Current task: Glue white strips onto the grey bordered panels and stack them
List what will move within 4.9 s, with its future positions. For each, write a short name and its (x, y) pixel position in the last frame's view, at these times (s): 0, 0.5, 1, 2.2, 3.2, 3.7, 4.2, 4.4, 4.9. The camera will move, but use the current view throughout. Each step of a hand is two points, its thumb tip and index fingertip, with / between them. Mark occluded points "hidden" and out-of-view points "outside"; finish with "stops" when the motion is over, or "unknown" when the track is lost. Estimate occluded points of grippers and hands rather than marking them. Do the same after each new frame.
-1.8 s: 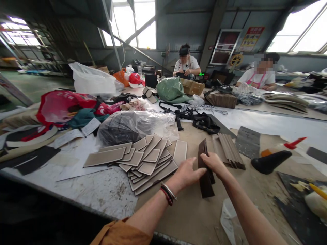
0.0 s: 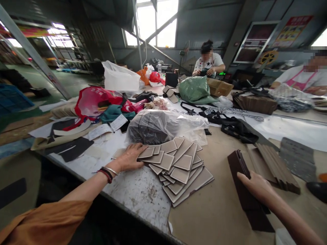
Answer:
bunch of grey bordered panels: (152, 154) (148, 155) (153, 148) hidden (169, 150) (176, 142) (170, 136) stops
left hand: (141, 162)/(148, 146) (135, 161)/(141, 150) (148, 150)/(149, 143) unknown

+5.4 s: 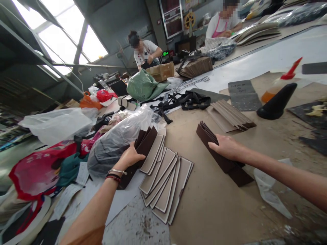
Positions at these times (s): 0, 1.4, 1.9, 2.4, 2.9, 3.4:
stack of dark brown panels: (222, 154) (172, 152) (160, 160) (111, 219) (109, 218) (115, 217)
bunch of grey bordered panels: (141, 154) hidden (113, 195) (110, 191) (100, 202) (107, 201)
right hand: (210, 144)/(213, 143) (162, 146)/(163, 148) (146, 161)/(146, 156) (129, 200)/(123, 207) (122, 187)/(101, 187) (129, 193)/(104, 184)

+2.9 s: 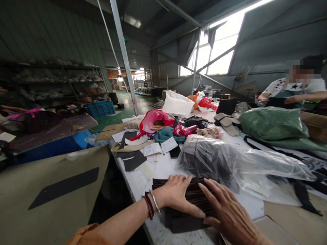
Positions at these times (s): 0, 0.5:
left hand: (203, 219)/(193, 177) (201, 230)/(193, 178)
right hand: (209, 207)/(200, 186) (207, 219)/(198, 183)

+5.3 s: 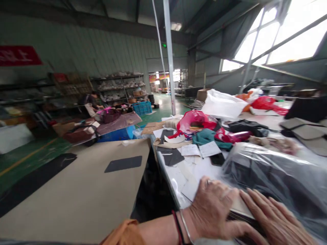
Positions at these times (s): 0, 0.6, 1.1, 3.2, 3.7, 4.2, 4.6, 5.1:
ballpoint pen: hidden (207, 156) (202, 150) hidden hidden hidden hidden hidden

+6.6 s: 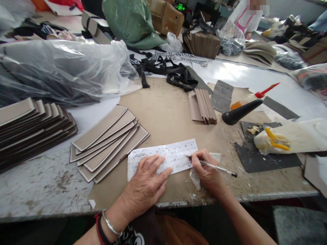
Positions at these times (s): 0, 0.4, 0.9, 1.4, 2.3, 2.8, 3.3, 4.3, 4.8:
ballpoint pen: (212, 166) (208, 172) (205, 170) (206, 171) (207, 171) (211, 170) (215, 168) hidden hidden

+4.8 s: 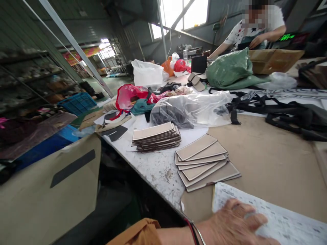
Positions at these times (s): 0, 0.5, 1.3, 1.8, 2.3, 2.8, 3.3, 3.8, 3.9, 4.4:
white paper slip: (271, 218) (264, 218) (260, 217) stops

